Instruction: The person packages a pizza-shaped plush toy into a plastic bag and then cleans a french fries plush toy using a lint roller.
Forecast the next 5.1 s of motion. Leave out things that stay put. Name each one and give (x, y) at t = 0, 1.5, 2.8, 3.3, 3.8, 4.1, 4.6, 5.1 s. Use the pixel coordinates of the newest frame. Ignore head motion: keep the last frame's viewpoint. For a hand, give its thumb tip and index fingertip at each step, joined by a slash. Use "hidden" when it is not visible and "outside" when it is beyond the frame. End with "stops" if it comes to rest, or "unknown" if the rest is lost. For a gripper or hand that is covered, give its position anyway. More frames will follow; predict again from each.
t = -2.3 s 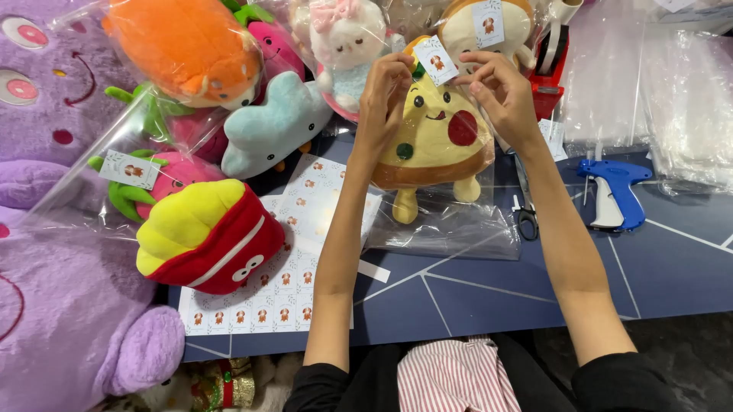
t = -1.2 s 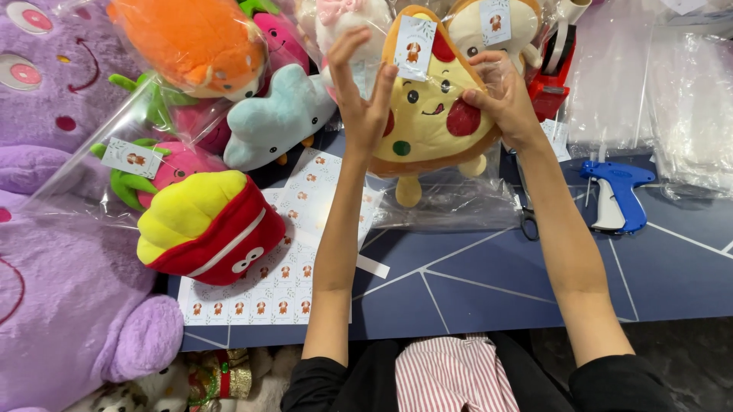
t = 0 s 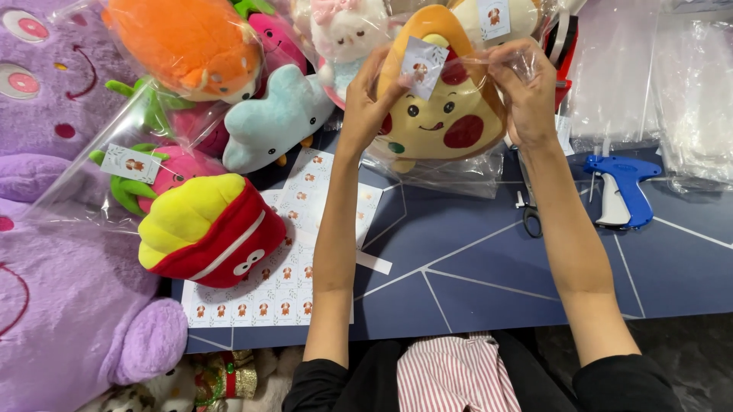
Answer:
pizza slice plush toy: (438, 101) (440, 83) (417, 97) (420, 101) (423, 104) (431, 93) (425, 68) (423, 71)
clear plastic bag: (438, 124) (440, 102) (419, 105) (421, 107) (423, 98) (433, 86) (426, 77) (425, 83)
left hand: (410, 77)/(407, 46) (406, 95)/(402, 57) (386, 70)/(381, 57) (395, 73)/(382, 51) (384, 60)/(365, 52) (396, 109)/(367, 32) (379, 74)/(376, 52) (378, 70)/(379, 45)
right hand: (488, 63)/(494, 60) (499, 59)/(497, 35) (459, 83)/(462, 76) (462, 82)/(463, 63) (462, 64)/(459, 54) (502, 42)/(492, 46) (481, 60)/(474, 40) (477, 49)/(469, 47)

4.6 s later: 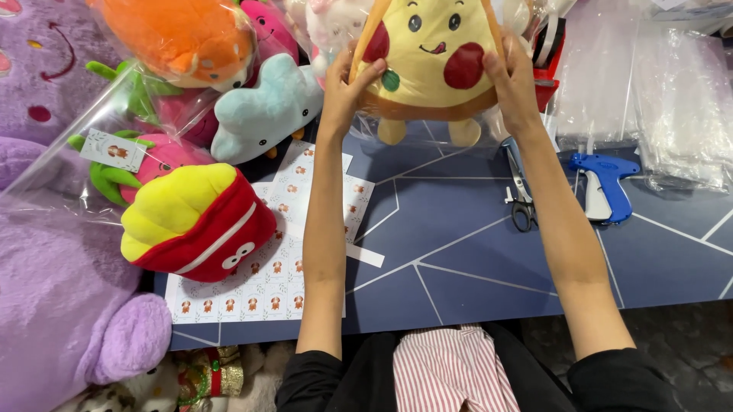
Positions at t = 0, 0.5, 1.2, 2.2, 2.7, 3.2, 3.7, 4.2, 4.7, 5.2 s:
pizza slice plush toy: (428, 59) (426, 64) (427, 82) (432, 104) (430, 92) (423, 68) (425, 71) (434, 69) (448, 84) (447, 96)
clear plastic bag: (429, 69) (427, 75) (426, 88) (432, 95) (431, 83) (424, 72) (425, 73) (434, 76) (449, 86) (449, 93)
left hand: (383, 64)/(379, 43) (384, 59)/(383, 35) (384, 54)/(385, 59) (401, 68)/(391, 33) (399, 98)/(395, 55) (389, 73)/(376, 37) (395, 85)/(372, 39) (406, 99)/(388, 46) (413, 110)/(397, 55) (414, 149)/(405, 117)
right hand: (485, 53)/(476, 34) (479, 44)/(471, 42) (473, 60)/(463, 68) (483, 51)/(472, 41) (506, 55)/(499, 19) (469, 92)/(473, 76) (450, 119)/(463, 92) (467, 116)/(472, 107) (488, 112)/(495, 81) (481, 121)/(501, 90)

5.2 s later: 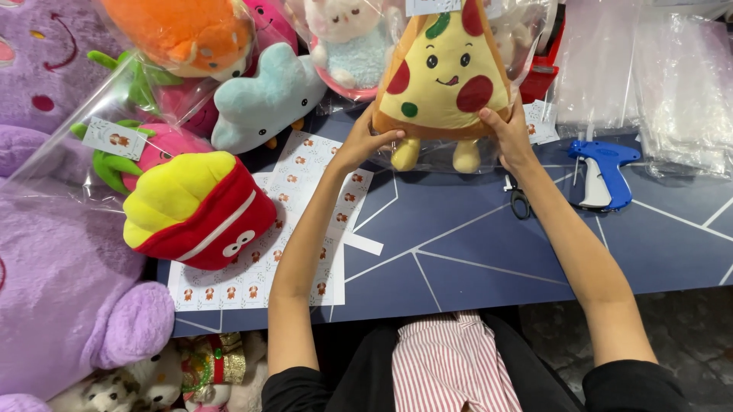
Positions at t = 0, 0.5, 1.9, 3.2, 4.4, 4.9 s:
pizza slice plush toy: (441, 82) (458, 72) (427, 104) (431, 93) (431, 84) (424, 103)
clear plastic bag: (443, 80) (460, 72) (429, 89) (435, 85) (434, 78) (427, 87)
left hand: (409, 136)/(400, 105) (389, 143)/(397, 130) (385, 74)/(383, 62) (391, 147)/(386, 117) (392, 105)/(381, 78) (391, 71)/(390, 54)
right hand: (476, 107)/(495, 76) (497, 96)/(512, 72) (485, 74)/(468, 57) (467, 85)/(475, 56) (470, 72)/(475, 48) (473, 51)/(465, 47)

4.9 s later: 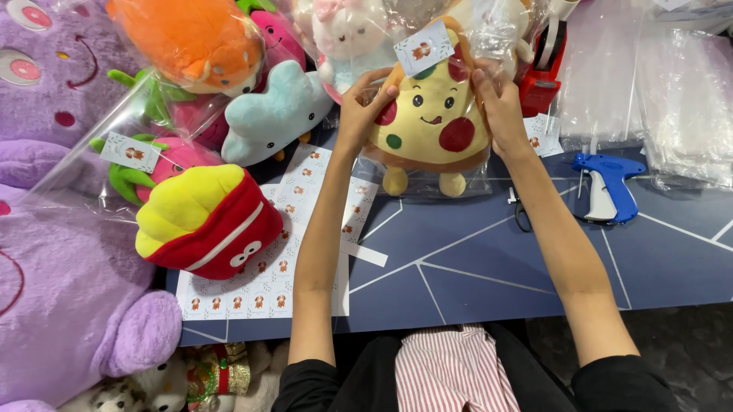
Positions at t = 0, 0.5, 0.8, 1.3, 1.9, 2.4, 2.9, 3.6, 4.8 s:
pizza slice plush toy: (427, 118) (428, 122) (428, 131) (424, 151) (430, 157) (434, 149) (446, 147) (390, 119) (422, 115)
clear plastic bag: (431, 103) (430, 104) (429, 110) (426, 119) (432, 127) (440, 119) (447, 130) (396, 92) (421, 81)
left hand: (395, 88)/(395, 72) (359, 67)/(385, 54) (375, 66)/(372, 66) (349, 47)/(361, 48) (347, 40)/(347, 49) (361, 23)/(349, 16) (460, 55)/(455, 48) (303, 37)/(321, 32) outside
right hand: (475, 69)/(468, 65) (478, 72)/(476, 64) (503, 63)/(485, 73) (511, 43)/(496, 53) (522, 28)/(514, 37) (524, 15)/(511, 17) outside/(464, 8) (471, 43)/(467, 45) outside

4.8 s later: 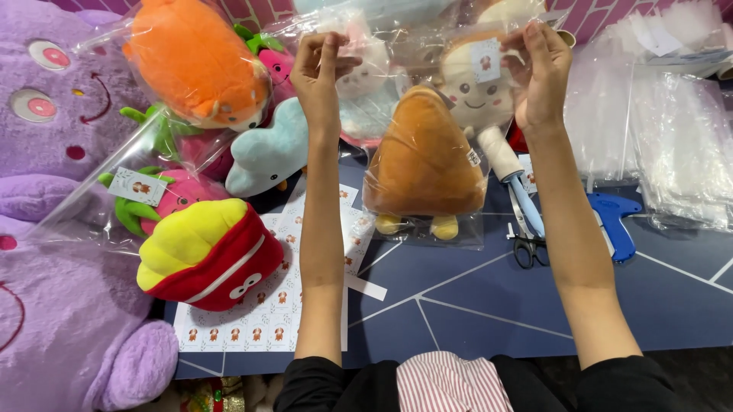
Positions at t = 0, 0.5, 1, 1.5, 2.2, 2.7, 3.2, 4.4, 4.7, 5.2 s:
pizza slice plush toy: (424, 160) (425, 170) (425, 173) (423, 174) (426, 181) (426, 181) (422, 176) (414, 178) (414, 174) (419, 160)
clear plastic bag: (424, 128) (427, 131) (428, 133) (426, 132) (432, 132) (430, 130) (428, 128) (415, 146) (416, 142) (420, 129)
left hand: (332, 38)/(340, 45) (335, 34)/(341, 30) (338, 27)/(331, 16) (330, 23)/(327, 29) outside outside outside (357, 106)/(353, 112) (347, 101)/(347, 104) (354, 88)/(354, 83)
right hand: (526, 26)/(514, 39) (540, 18)/(516, 28) outside/(529, 19) (558, 7)/(543, 31) outside/(584, 6) outside/(587, 15) outside (479, 89)/(477, 92) (489, 82)/(487, 86) (502, 67)/(509, 68)

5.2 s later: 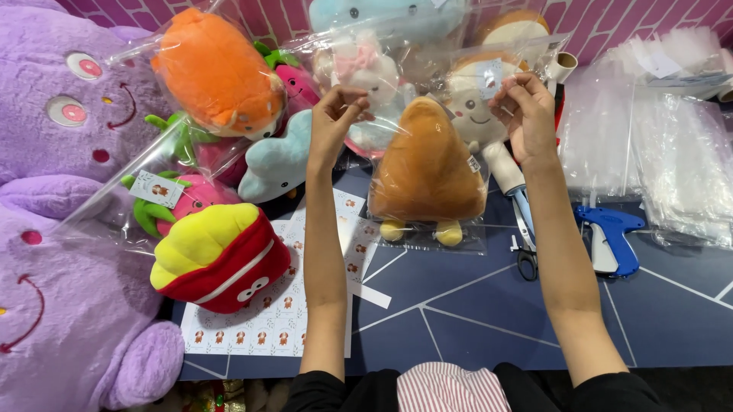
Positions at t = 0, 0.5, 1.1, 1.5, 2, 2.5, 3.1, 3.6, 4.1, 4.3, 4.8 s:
pizza slice plush toy: (426, 169) (426, 165) (424, 166) (425, 167) (430, 155) (427, 154) (422, 153) (416, 160) (412, 152) stops
clear plastic bag: (427, 140) (428, 132) (425, 134) (428, 135) (431, 125) (427, 126) (423, 128) (416, 130) (415, 139) stops
left hand: (366, 100)/(366, 95) (352, 79)/(356, 88) (349, 80)/(357, 79) (370, 105)/(362, 70) (372, 116)/(347, 70) (368, 112)/(369, 81) (358, 119)/(355, 74) (356, 90)/(350, 72) (340, 88)/(333, 95) (332, 86)/(328, 96) (333, 90)/(331, 90)
right hand: (507, 83)/(513, 84) (507, 73)/(514, 81) (507, 69)/(508, 70) (508, 71)/(517, 68) (517, 56)/(511, 58) (525, 63)/(523, 63) (521, 66)/(528, 51) (503, 73)/(513, 63) (508, 62)/(509, 69) (510, 63)/(508, 72) (516, 74)/(514, 74)

